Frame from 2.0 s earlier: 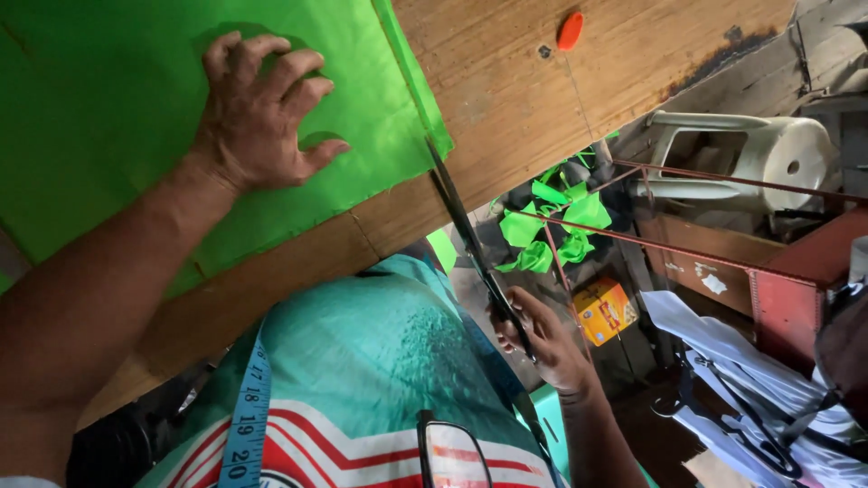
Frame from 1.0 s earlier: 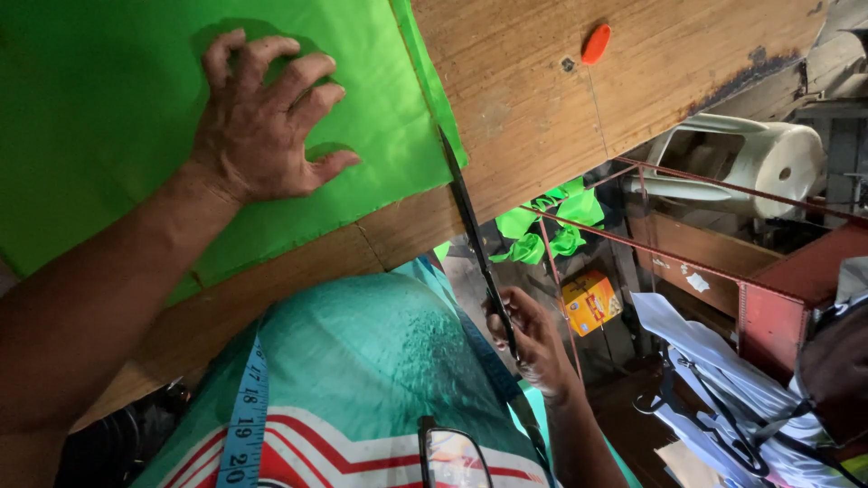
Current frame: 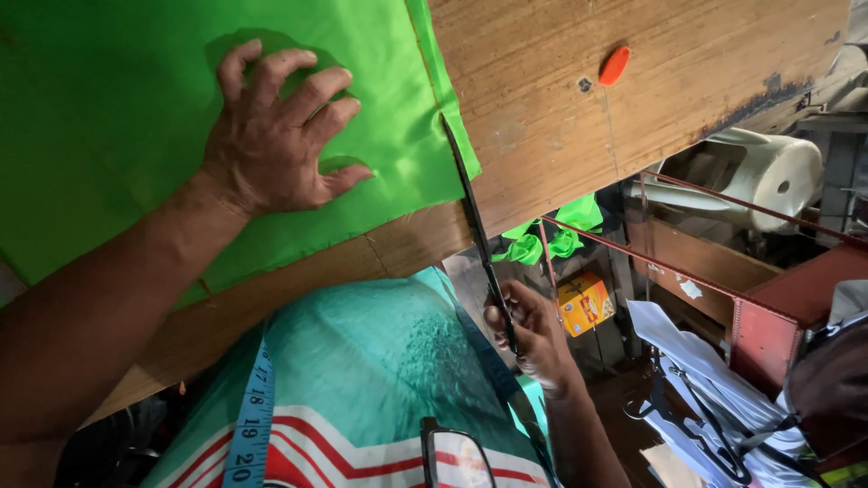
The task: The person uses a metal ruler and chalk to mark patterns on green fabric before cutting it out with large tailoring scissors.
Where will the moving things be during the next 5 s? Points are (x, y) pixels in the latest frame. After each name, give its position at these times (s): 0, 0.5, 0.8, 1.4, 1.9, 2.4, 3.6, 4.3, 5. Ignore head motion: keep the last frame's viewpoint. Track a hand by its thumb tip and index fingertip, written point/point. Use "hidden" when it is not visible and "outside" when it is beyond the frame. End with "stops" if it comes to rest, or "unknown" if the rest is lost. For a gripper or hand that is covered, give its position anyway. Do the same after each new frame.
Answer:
black-handled tailoring scissors: (483, 243) (470, 210) (469, 207) (460, 187) (460, 183) (457, 163) (440, 123) (429, 79) (416, 41)
right hand: (488, 320)/(487, 321) (475, 290)/(475, 291) (468, 289)/(474, 297) (459, 262)/(467, 269) (457, 258)/(467, 264) (451, 235)/(455, 241) (438, 195)/(445, 210) (431, 158)/(440, 176) (433, 146)/(439, 147)

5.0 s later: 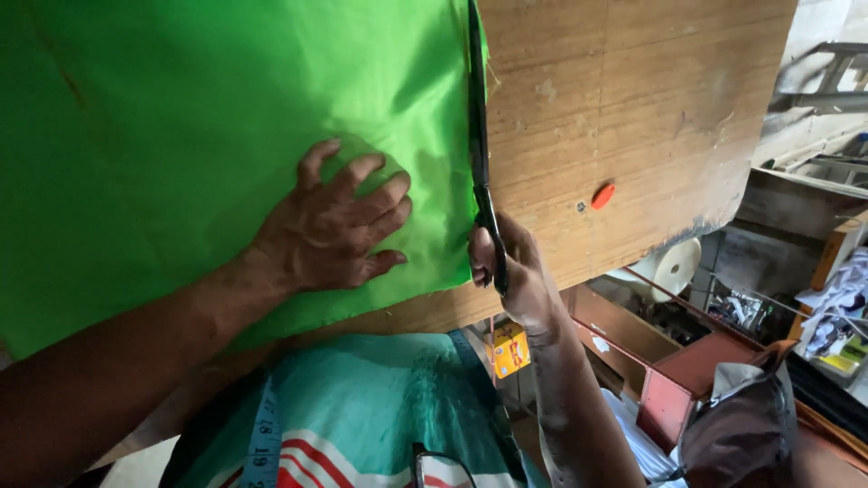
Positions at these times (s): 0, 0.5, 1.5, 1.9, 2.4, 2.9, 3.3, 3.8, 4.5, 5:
black-handled tailoring scissors: (480, 169) (480, 164) (471, 120) (471, 117) (467, 84) (464, 82) (469, 69) (465, 56) (456, 28) (459, 6)
right hand: (481, 255)/(484, 256) (480, 252)/(484, 251) (465, 172)/(472, 200) (464, 166)/(470, 197) (460, 124)/(465, 164) (451, 122)/(465, 162) (463, 106)/(468, 149) (445, 92)/(465, 135) (439, 47)/(460, 102) (442, 10)/(458, 92)

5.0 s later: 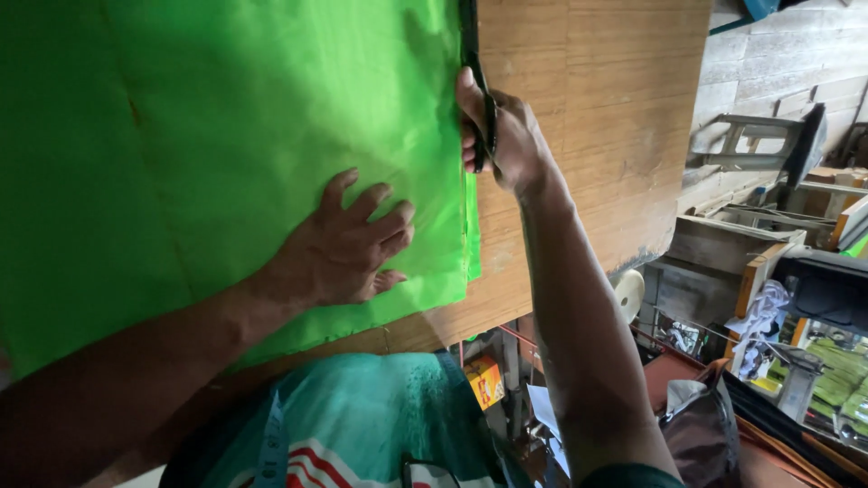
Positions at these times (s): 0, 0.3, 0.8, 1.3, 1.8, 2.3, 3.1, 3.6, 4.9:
black-handled tailoring scissors: (473, 70) (471, 57) (471, 59) (480, 49) (496, 41) (654, 113) (662, 146) stops
large green fabric piece: (228, 157) (228, 157) (228, 157) (228, 157) (228, 157) (228, 157) (228, 157) (228, 157) (226, 251)
narrow green fabric strip: (473, 217) (473, 217) (473, 217) (473, 217) (473, 217) (473, 217) (473, 217) (614, 221) hidden
left hand: (395, 280)/(404, 227) (397, 281)/(404, 227) (396, 277)/(403, 225) (397, 278)/(403, 226) (398, 277)/(407, 227) (414, 279)/(410, 233) (400, 263)/(408, 225) (394, 260)/(407, 224) (426, 294)/(416, 287)
right hand: (458, 72)/(464, 133) (457, 56)/(464, 113) (449, 67)/(465, 113) (459, 49)/(472, 113) (479, 48)/(486, 104) (621, 153)/(627, 165) (632, 234)/(631, 237) (485, 183)/(479, 154) (538, 331)/(533, 311)

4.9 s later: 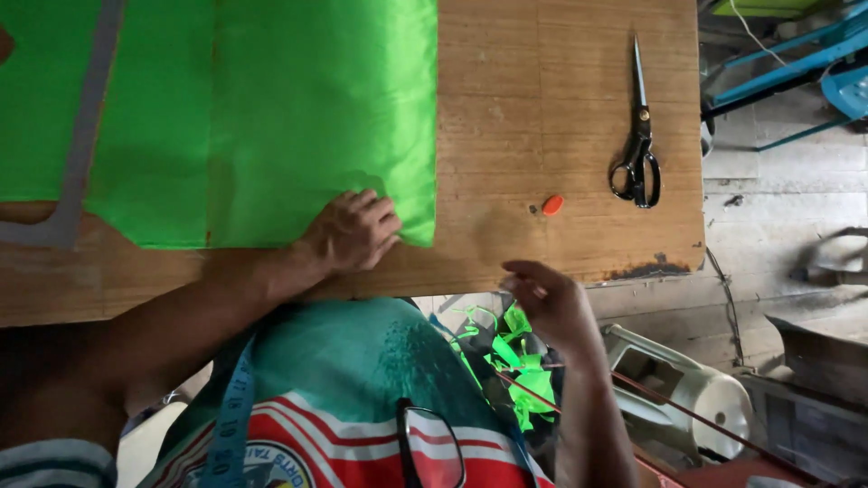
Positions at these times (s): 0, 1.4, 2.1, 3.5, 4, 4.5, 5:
large green fabric piece: (224, 115) (265, 133) (248, 132) (249, 139) (251, 140) (244, 138) (239, 133)
left hand: (398, 239)/(388, 228) (385, 215)/(385, 215) (372, 200)/(375, 197) (367, 190)/(371, 191) (375, 204)/(376, 165) (373, 204)/(368, 156) (360, 182)/(356, 184)
right hand: (503, 286)/(500, 267) (468, 260)/(467, 248) (411, 218)/(427, 207) (422, 213)/(423, 202) (404, 214)/(426, 184) (416, 203)/(425, 192) (412, 217)/(425, 221)

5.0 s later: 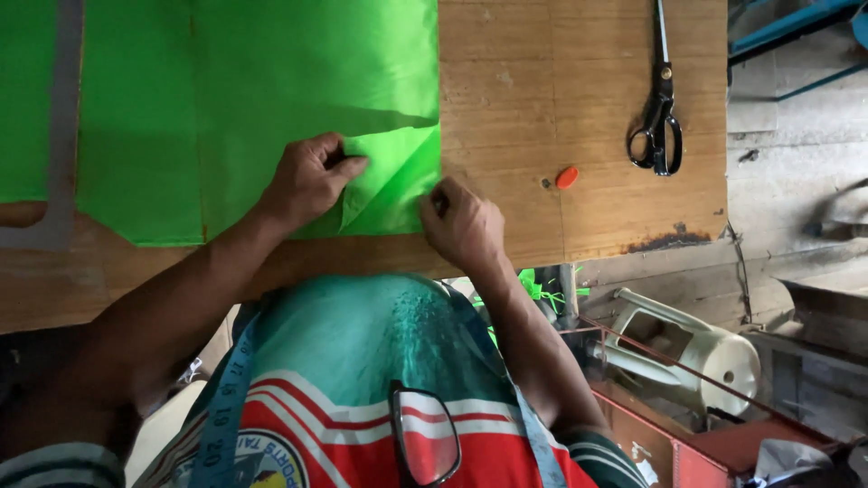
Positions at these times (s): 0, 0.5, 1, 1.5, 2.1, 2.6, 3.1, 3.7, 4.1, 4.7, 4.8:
black-handled tailoring scissors: (665, 84) (665, 84) (665, 84) (665, 84) (662, 80) (596, 173) (194, 364) (113, 336) (94, 301) (102, 279) (100, 276)
large green fabric piece: (228, 115) (228, 115) (230, 113) (231, 110) (210, 107) (210, 107) (205, 146) (230, 159) (255, 172) stops
left hand: (361, 162)/(357, 165) (371, 166)/(355, 179) (377, 176)/(358, 180) (372, 164)/(361, 179) (218, 174)/(219, 154) (187, 258)/(194, 223) (182, 221)/(172, 216) (181, 227)/(182, 218) (151, 227)/(151, 194) (141, 235)/(149, 191) (138, 234)/(147, 191)
right hand: (419, 197)/(432, 200) (369, 189)/(393, 181) (404, 196)/(408, 172) (457, 209)/(450, 194) (635, 139)/(653, 143) (567, 258)/(571, 271) (221, 471)/(237, 444) (162, 440)/(174, 419) (128, 405)/(158, 391) (116, 375)/(152, 374) (113, 372)/(148, 374)

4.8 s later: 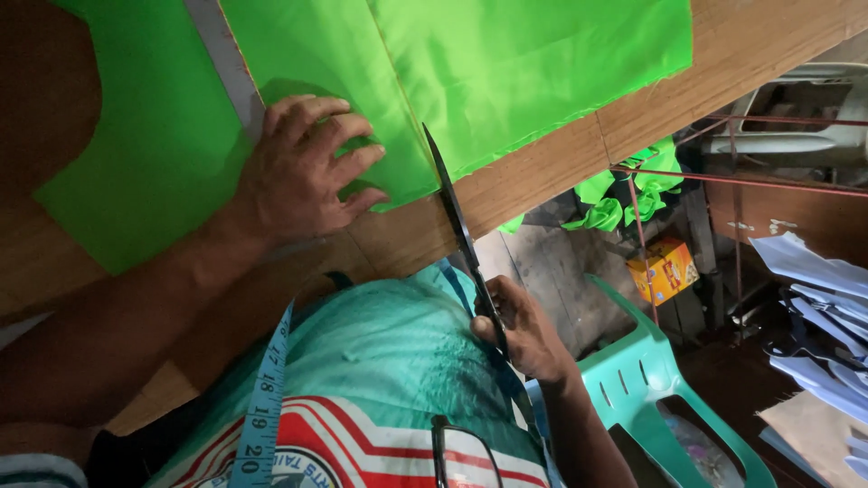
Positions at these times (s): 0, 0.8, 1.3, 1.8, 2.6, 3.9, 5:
black-handled tailoring scissors: (468, 249) (460, 244) (437, 202) (375, 118) (355, 85) outside outside
left hand: (388, 195)/(372, 145) (387, 198)/(373, 143) (385, 195)/(374, 141) (379, 196)/(371, 139) (377, 187)/(360, 148) (362, 169)/(359, 145) (363, 180)/(337, 151)
right hand: (479, 329)/(478, 319) (474, 320)/(485, 318) (447, 284)/(470, 290) (414, 230)/(419, 214) (399, 199)/(421, 214) (372, 88)/(401, 121) outside/(366, 18)

